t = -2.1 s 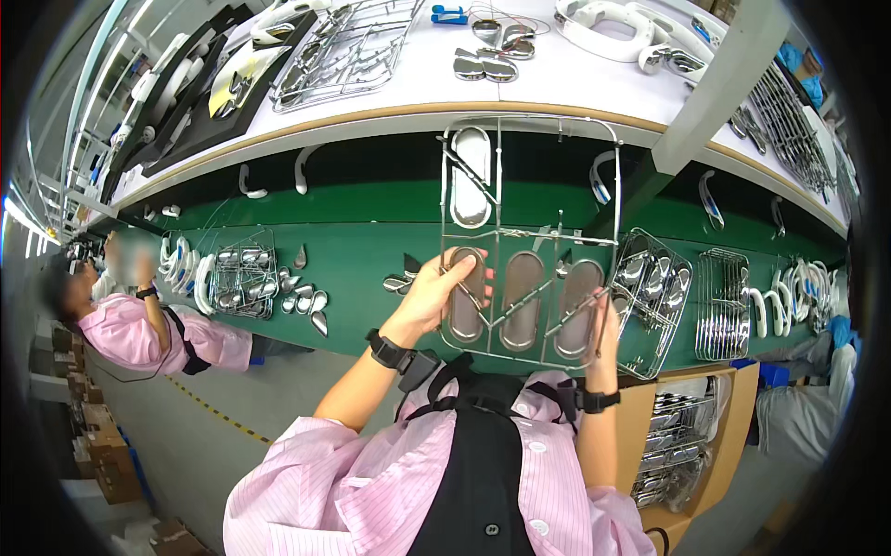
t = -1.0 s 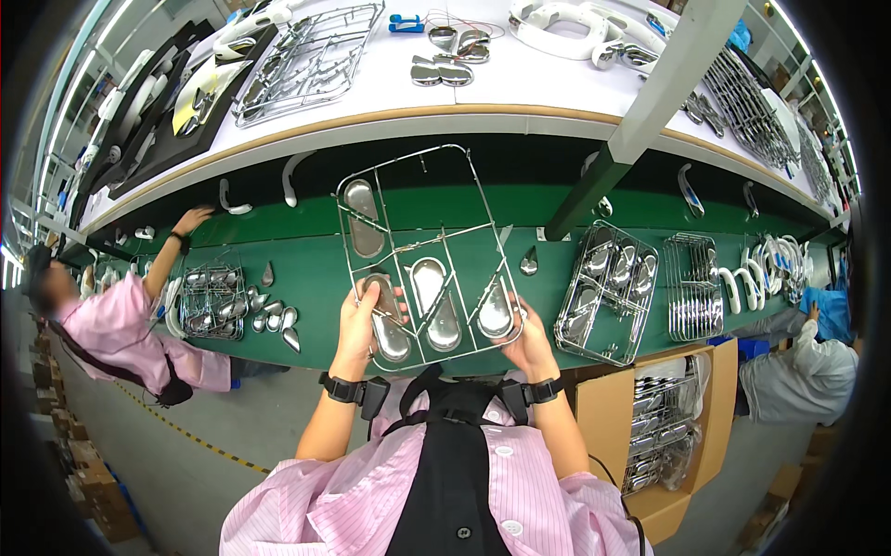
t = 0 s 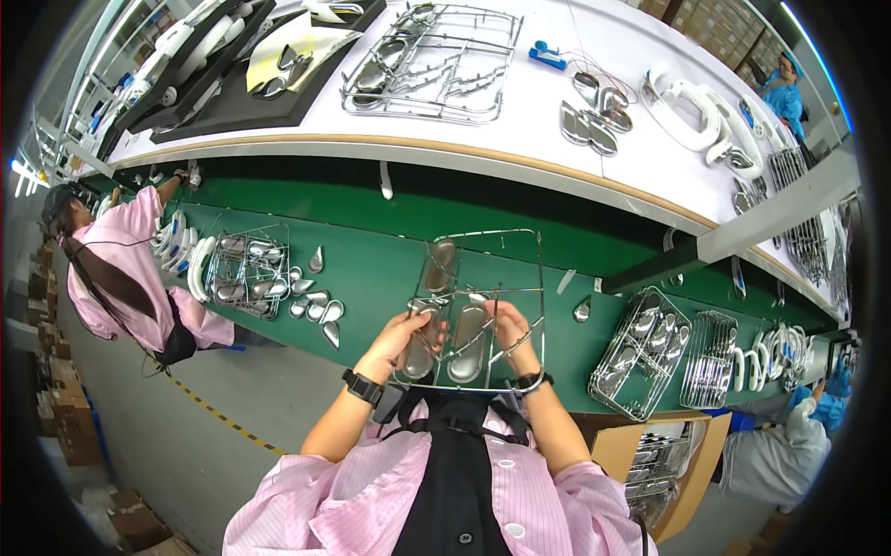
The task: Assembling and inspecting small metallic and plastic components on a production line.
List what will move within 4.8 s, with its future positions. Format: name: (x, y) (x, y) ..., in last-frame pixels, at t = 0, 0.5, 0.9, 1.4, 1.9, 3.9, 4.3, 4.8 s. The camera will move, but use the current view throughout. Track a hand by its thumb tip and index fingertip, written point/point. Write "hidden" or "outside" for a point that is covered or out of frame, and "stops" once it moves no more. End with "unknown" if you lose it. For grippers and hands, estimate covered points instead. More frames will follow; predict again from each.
chrome sprue frame: (476, 306) (463, 269) (472, 302) (438, 276) (429, 351) (434, 54) stops
curved white housing with blue battery: (386, 178) (386, 178) (386, 178) (386, 178) (386, 178) hidden hidden (520, 237)
rounded chrome cover: (548, 371) (498, 347) (498, 347) (498, 347) hidden hidden hidden hidden
rounded chrome cover: (468, 342) (468, 323) (470, 339) hidden hidden hidden hidden hidden
left hand: (426, 314)/(436, 315) (416, 287)/(425, 287) (426, 299)/(439, 306) (397, 275)/(406, 267) (396, 366)/(416, 348) (365, 93)/(344, 75) (356, 219)/(360, 215) (386, 293)/(390, 291)
right hand: (492, 317)/(488, 303) (487, 329)/(486, 315) (466, 341)/(466, 326) (531, 321)/(541, 304) (509, 340)/(502, 315) (504, 64)/(522, 68) (509, 238)/(522, 230) (529, 233)/(525, 228)

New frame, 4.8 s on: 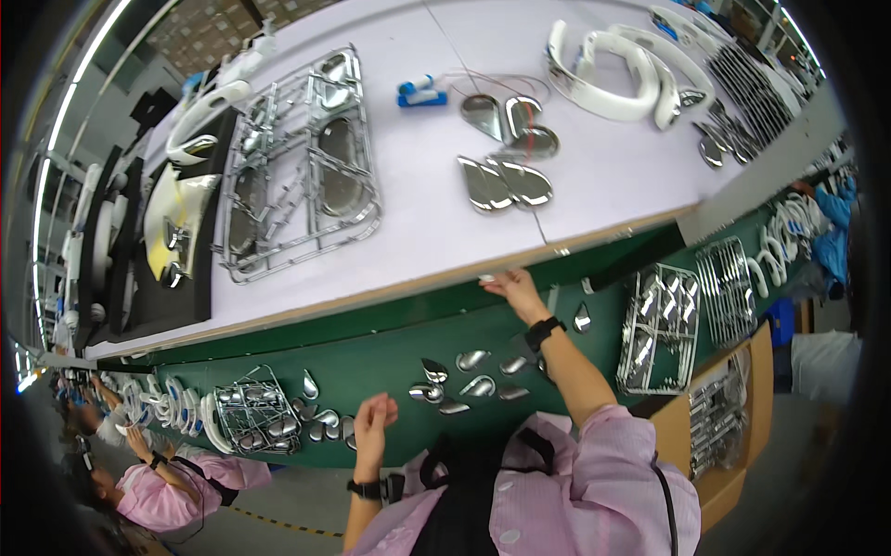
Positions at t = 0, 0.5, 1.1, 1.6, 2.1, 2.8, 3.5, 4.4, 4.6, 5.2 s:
curved white housing with blue battery: (489, 281) (398, 383) (365, 413) (381, 419) (368, 434) (336, 447) (342, 442) (353, 451) (348, 466) (364, 453)
chrome teardrop cap: hidden (542, 365) (542, 365) (550, 377) (548, 377) (391, 496) (397, 495) (411, 511) (409, 531) (419, 526)
left hand: (383, 404)/(386, 395) (399, 390)/(402, 375) (370, 418)/(372, 399) (375, 417)/(391, 400) (375, 441)/(379, 407) (392, 463)/(354, 418) (395, 455)/(360, 420) (385, 483)/(379, 423) (374, 501)/(364, 426) (411, 499)/(377, 434)
right hand: (496, 272)/(489, 267) (540, 326)/(550, 320) (539, 369)/(542, 346) (565, 384)/(554, 364) (550, 386)/(559, 365) (417, 479)/(411, 456) (421, 481)/(413, 455) (412, 497)/(419, 474) (407, 520)/(424, 498) (420, 503)/(421, 488)

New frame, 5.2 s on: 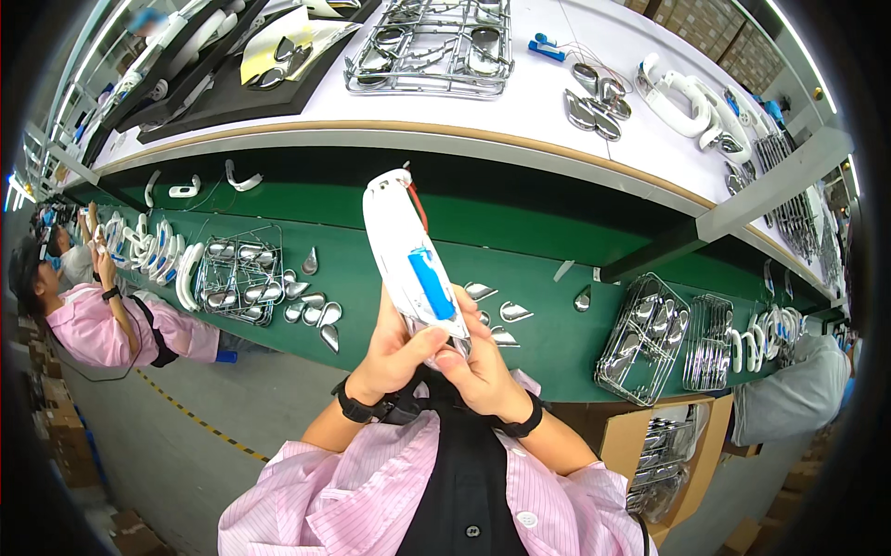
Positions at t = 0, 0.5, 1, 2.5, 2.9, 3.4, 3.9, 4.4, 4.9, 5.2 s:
chrome sprue frame: (642, 338) (642, 338) (642, 338) (642, 338) (642, 338) (655, 342) (555, 349) (481, 284) (477, 282) (469, 264)
curved white housing with blue battery: (409, 261) (446, 249) (468, 246) (665, 204) stops
rounded chrome cover: hidden hidden hidden hidden hidden hidden hidden (507, 341) (510, 335) (509, 320)
rounded chrome cover: hidden hidden hidden hidden hidden hidden hidden (465, 331) (465, 321) (464, 305)
left hand: (437, 327)/(425, 254) (410, 292)/(443, 249) (433, 296)/(458, 251) (407, 331)/(391, 316) (396, 324)/(384, 311) (395, 315)/(382, 299) (497, 363)/(517, 316) (412, 309)/(429, 317) (407, 312)/(426, 315) (403, 295)/(421, 297)
right hand: (432, 350)/(431, 343) (447, 339)/(451, 320) (452, 340)/(453, 334) (492, 318)/(499, 295) (594, 329)/(626, 329) (625, 350)/(647, 362) (580, 421)/(596, 391) (596, 316)/(584, 307) (532, 317)/(527, 308) (521, 332)/(520, 319)

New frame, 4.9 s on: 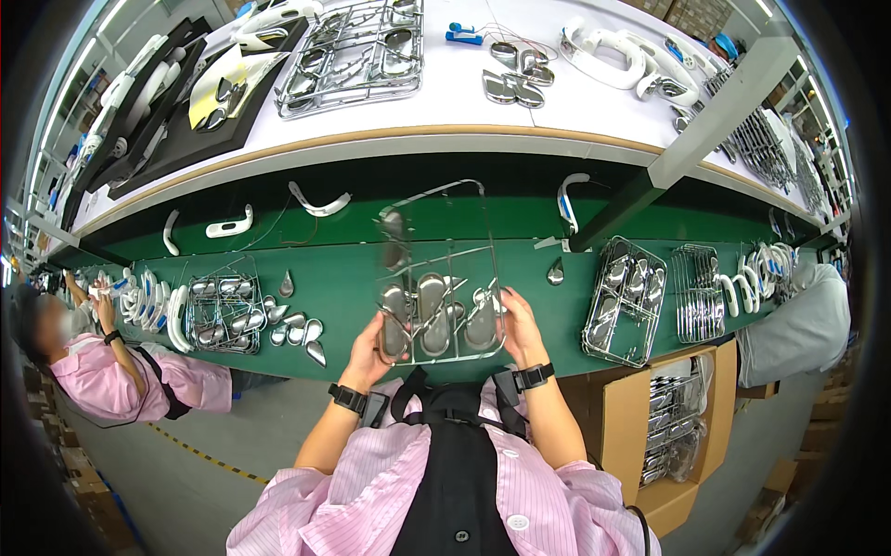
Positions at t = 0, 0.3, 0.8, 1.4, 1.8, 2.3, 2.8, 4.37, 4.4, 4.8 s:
chrome sprue frame: (440, 274) (430, 258) (478, 282) (492, 271) (478, 258) (477, 248) (513, 293) (406, 81) (393, 68) (350, 47)
rounded chrome cover: (482, 320) (480, 306) (500, 303) hidden hidden hidden hidden hidden hidden hidden
rounded chrome cover: (434, 314) (431, 299) (460, 309) (479, 303) (482, 307) (481, 299) (511, 306) hidden hidden hidden
left hand: (378, 315)/(397, 315) (370, 299)/(389, 298) (411, 296)/(425, 302) (431, 297)/(446, 304) (419, 291)/(439, 295) (421, 282)/(440, 285) (440, 294)/(458, 304) (301, 134)/(323, 121) (284, 117)/(307, 106) (282, 73)/(273, 67)
right hand: (500, 298)/(493, 290) (494, 315)/(491, 303) (494, 303)/(491, 293) (507, 284)/(497, 266) (504, 285)/(498, 282) (506, 312)/(499, 290) (505, 298)/(503, 293) (527, 94)/(509, 101) (508, 74)/(492, 83) (413, 24)/(425, 35)

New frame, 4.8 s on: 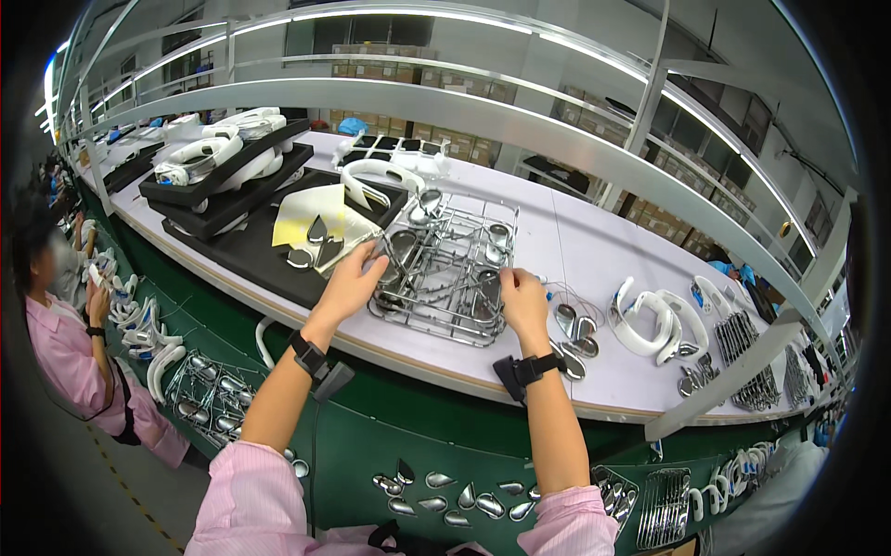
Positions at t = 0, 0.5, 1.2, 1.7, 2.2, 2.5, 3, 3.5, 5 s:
chrome sprue frame: (593, 516) (593, 516) (593, 516) (599, 516) (606, 516) (619, 522) (635, 523) (494, 535) (426, 451)
left hand: (386, 260)/(376, 242) (387, 268)/(378, 255) (404, 458)/(407, 457) (451, 511)/(455, 508) (455, 519)/(461, 517) (452, 516)/(459, 515) (453, 520)/(460, 510) (455, 539)/(469, 521) (363, 457)/(381, 464)
right hand: (508, 268)/(510, 276) (515, 311)/(534, 302) (544, 535)/(578, 540) (574, 530)/(607, 534) (579, 543)/(606, 541) (597, 543)/(609, 545) outside/(640, 551) (545, 555)/(542, 537) (473, 511)/(469, 492)

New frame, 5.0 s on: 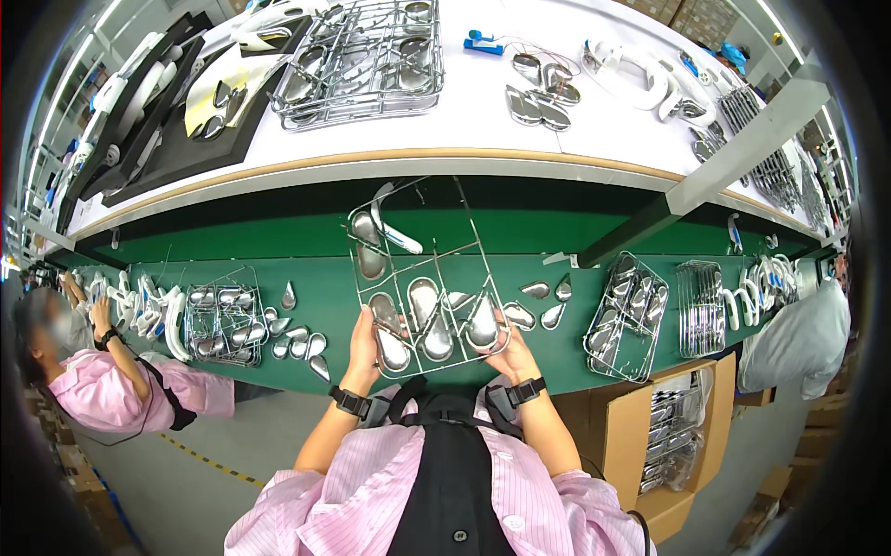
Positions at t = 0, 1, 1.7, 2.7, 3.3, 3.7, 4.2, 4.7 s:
chrome sprue frame: (425, 275) (461, 296) (439, 279) (486, 127) (366, 53) (370, 33) (359, 62) (359, 62)
curved white housing with blue battery: (387, 225) (387, 225) (387, 225) (387, 225) (387, 225) (387, 225) (387, 225) (418, 266)
rounded chrome cover: (432, 318) (448, 337) (450, 329) hidden hidden hidden hidden hidden
left hand: (360, 307)/(384, 307) (399, 311)/(425, 318) (378, 304)/(402, 309) (354, 152)/(367, 142) (273, 87)/(302, 77) (269, 75)/(280, 69) (276, 93)/(263, 85) (368, 287)/(376, 290)
right hand: (494, 333)/(485, 309) (478, 308)/(454, 285) (456, 344)/(450, 321) (580, 275)/(608, 208) (432, 70)/(422, 76) (428, 67)/(451, 72) (433, 107)/(442, 77) (550, 251)/(556, 236)

